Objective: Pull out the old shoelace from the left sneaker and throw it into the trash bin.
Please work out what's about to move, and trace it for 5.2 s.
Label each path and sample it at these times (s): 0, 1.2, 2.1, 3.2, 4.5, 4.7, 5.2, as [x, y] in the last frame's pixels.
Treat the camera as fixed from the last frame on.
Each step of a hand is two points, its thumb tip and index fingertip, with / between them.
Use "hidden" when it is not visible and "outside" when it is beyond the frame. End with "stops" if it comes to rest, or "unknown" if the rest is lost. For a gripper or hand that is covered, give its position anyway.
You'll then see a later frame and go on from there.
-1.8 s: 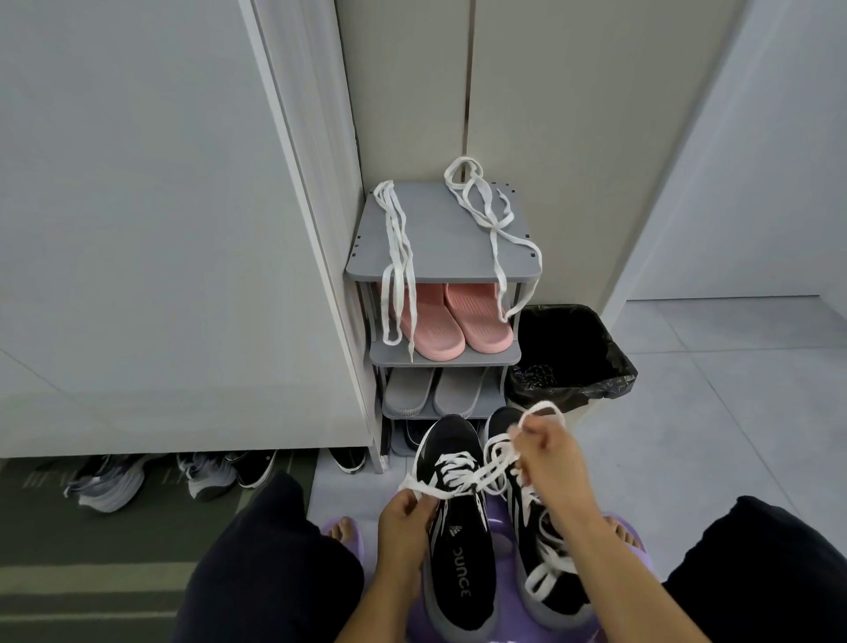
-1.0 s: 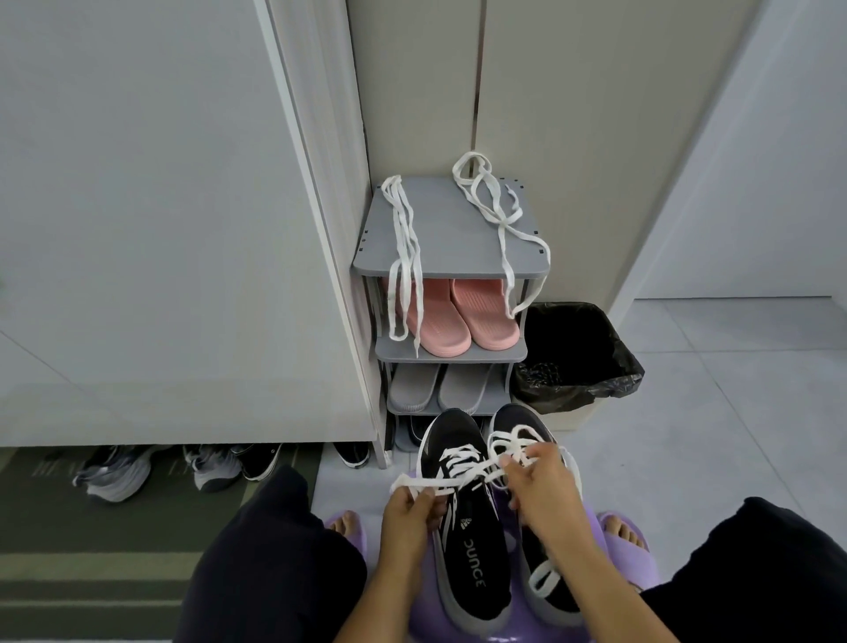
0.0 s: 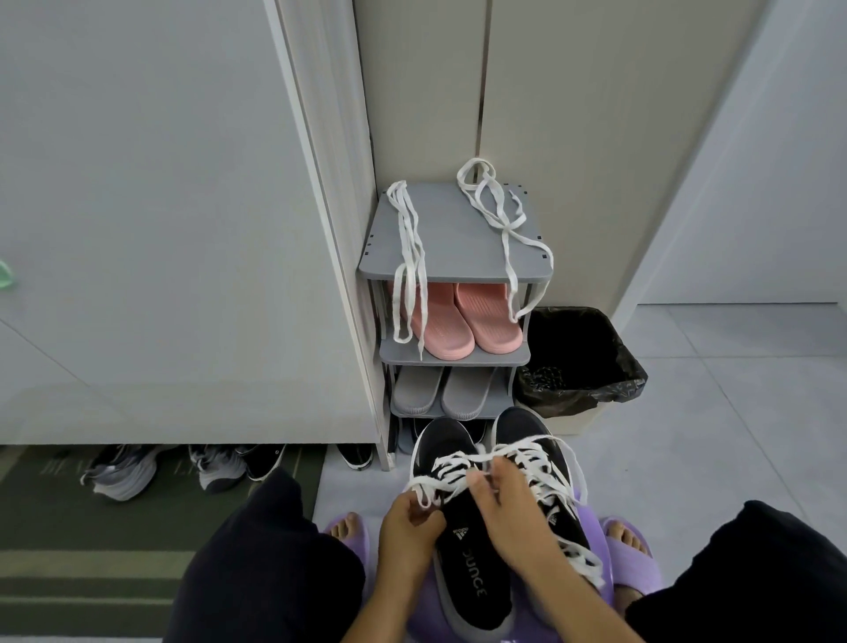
black sneaker with white stripes: [463, 530] [465, 530] [452, 530] stops
left hand: [440, 513]/[443, 498] [456, 487]/[453, 497] [443, 483]/[442, 492] [434, 483]/[438, 483] [438, 479]/[423, 491] [418, 446]/[417, 456] [429, 464]/[422, 477]
right hand: [472, 461]/[480, 473] [471, 497]/[484, 472] [466, 505]/[474, 471] [464, 472]/[466, 479] [451, 485]/[466, 471] stops

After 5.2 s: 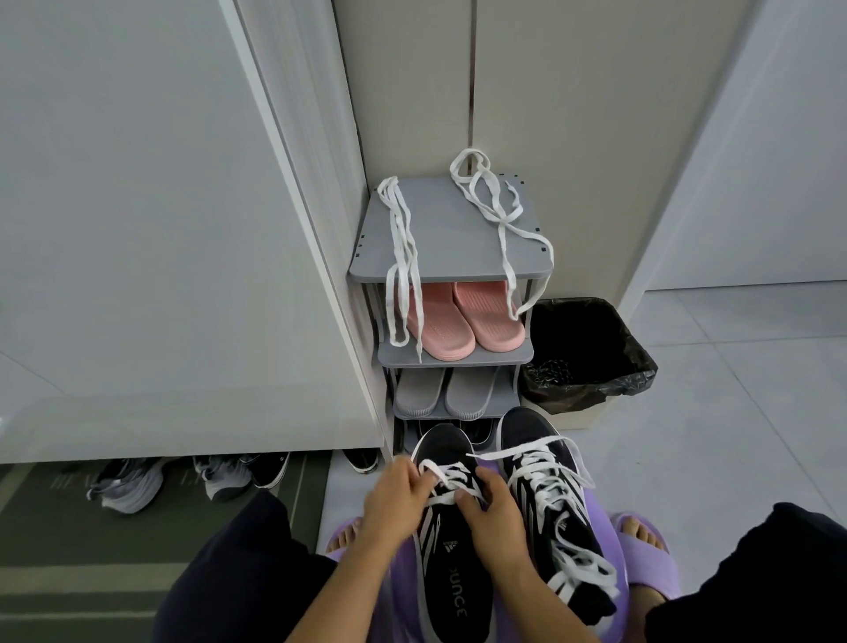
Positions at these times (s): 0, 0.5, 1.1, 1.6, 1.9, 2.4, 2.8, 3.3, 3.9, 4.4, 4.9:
black sneaker with white stripes: [453, 534] [453, 532] [451, 534] [453, 534] [453, 534] [453, 533] [456, 527] [454, 518] [456, 514] [457, 524] [456, 525]
white shoelace: [447, 479] [449, 481] [439, 482] [438, 476] [435, 476] [441, 479] [451, 471] [450, 467] [453, 459] [447, 460] [453, 453]
left hand: [432, 470]/[425, 484] [430, 480]/[429, 494] [417, 457]/[416, 478] [408, 443]/[411, 454] [435, 466]/[429, 477] [404, 425]/[404, 445] [434, 467]/[431, 476] [444, 463]/[433, 486] [437, 435]/[428, 459] [399, 423]/[407, 433] [441, 456]/[433, 475]
right hand: [456, 492]/[468, 471] [454, 491]/[469, 469] [455, 494]/[458, 473] [460, 490]/[466, 471] [460, 490]/[466, 470] [462, 489]/[468, 469] [466, 489]/[474, 464] [465, 495]/[469, 466] [472, 477]/[478, 451] stops

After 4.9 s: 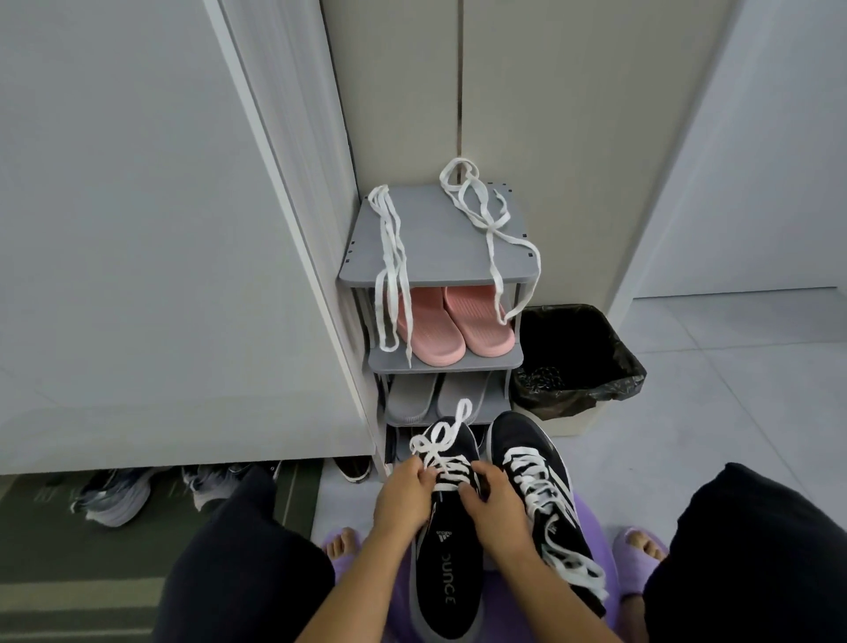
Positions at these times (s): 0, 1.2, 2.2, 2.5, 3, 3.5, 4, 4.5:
black sneaker with white stripes: [446, 530] [448, 540] [457, 537] stops
white shoelace: [443, 457] [435, 470] [442, 485] [446, 483] [451, 483] [452, 481] [452, 482] [464, 476]
left hand: [431, 461]/[422, 479] [392, 464]/[393, 479] [453, 526]/[424, 486] [444, 521]/[428, 483] [446, 521]/[420, 484] [448, 518]/[413, 487] [444, 516]/[402, 488] [451, 518]/[422, 489]
right hand: [460, 483]/[469, 459] [453, 516]/[459, 530] [457, 471]/[466, 475] [470, 461]/[473, 471] [476, 448]/[484, 458] [468, 452]/[482, 453] [470, 486]/[486, 491] [531, 376]/[525, 386]

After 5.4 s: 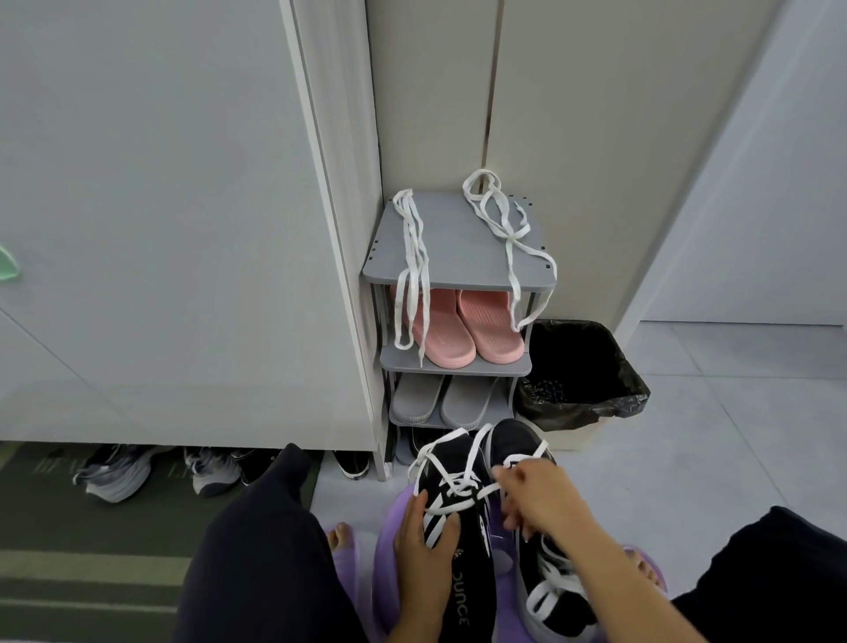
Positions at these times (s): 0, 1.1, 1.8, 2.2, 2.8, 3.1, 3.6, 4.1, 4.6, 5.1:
black sneaker with white stripes: [463, 538] [464, 534] [449, 534] [459, 534] [455, 531] [456, 532] [453, 537] [445, 536] stops
white shoelace: [463, 484] [459, 475] [450, 465] [452, 467] [451, 471] [451, 474] [448, 471] [444, 476] stops
left hand: [455, 515]/[436, 485] [452, 513]/[435, 481] [462, 510]/[448, 468] [461, 487]/[458, 499] [460, 507]/[463, 490] [459, 503]/[470, 503] [455, 490]/[451, 468] [432, 495]/[443, 485] [433, 489]/[429, 486] [419, 481]/[426, 486]
right hand: [498, 466]/[509, 496] [463, 481]/[479, 498] [473, 458]/[472, 479] [465, 478]/[467, 495] [476, 474]/[480, 496] [465, 484]/[468, 500] [463, 489]/[472, 510] [480, 468]/[476, 483] [446, 504]/[455, 483] [464, 499]/[459, 487]

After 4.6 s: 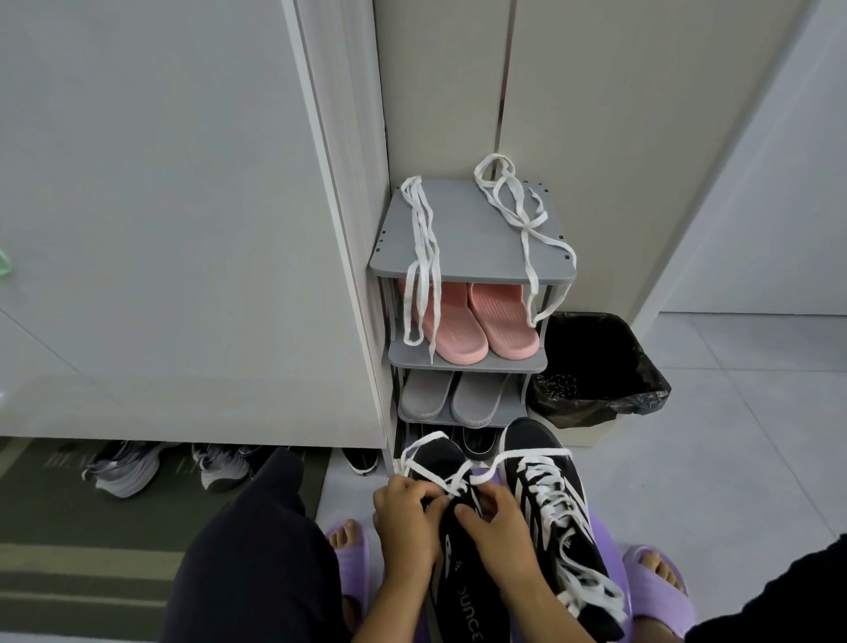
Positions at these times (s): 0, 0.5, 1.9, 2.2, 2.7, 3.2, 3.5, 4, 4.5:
left hand: [444, 491]/[441, 488] [431, 483]/[437, 488] [443, 496]/[444, 494] [444, 499]/[437, 491] [442, 500]/[443, 495] [421, 452]/[418, 442] [446, 506]/[445, 495] [443, 498]/[443, 496] [432, 491]/[437, 496]
right hand: [459, 507]/[467, 486] [478, 502]/[472, 489] [482, 501]/[476, 484] [482, 505]/[475, 487] [478, 507]/[472, 491] [474, 508]/[465, 499] [483, 506]/[463, 508] [473, 511]/[484, 509] [473, 519]/[496, 480]

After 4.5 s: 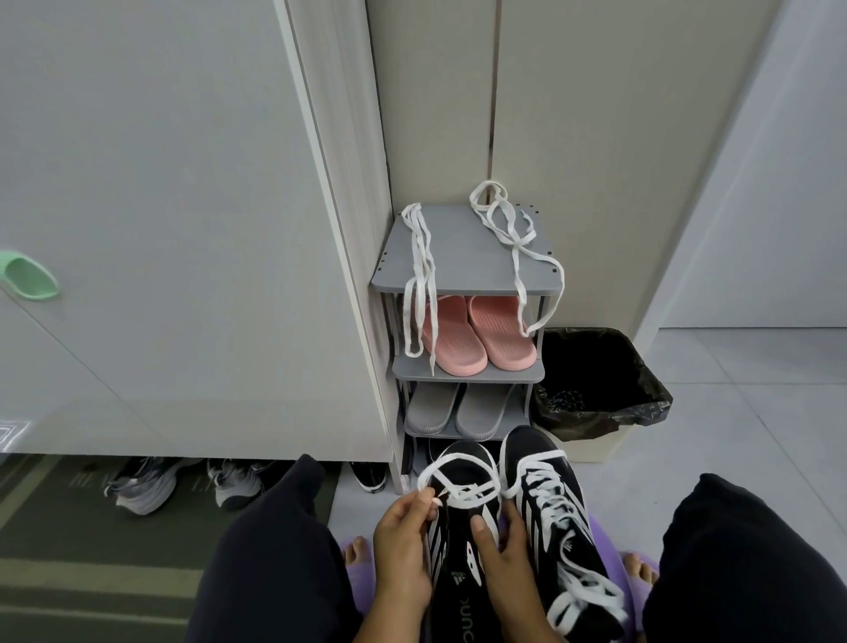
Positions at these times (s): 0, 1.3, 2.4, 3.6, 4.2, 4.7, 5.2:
black sneaker with white stripes: [462, 552] [477, 491] [484, 493] [498, 489] [489, 494] [485, 491] [489, 497]
white shoelace: [464, 491] [467, 425] [469, 429] [477, 424] [465, 431] [468, 427] [476, 439]
left hand: [432, 495]/[437, 500] [431, 418]/[436, 418] [480, 442]/[452, 438] [461, 423]/[450, 434] [441, 433]/[449, 444] [447, 420]/[467, 432] [442, 426]/[476, 440]
right hand: [472, 522]/[495, 486] [499, 451]/[489, 451] [505, 451]/[494, 452] [520, 441]/[511, 446] [513, 449]/[506, 451] [513, 442]/[493, 442] [499, 440]/[519, 433]

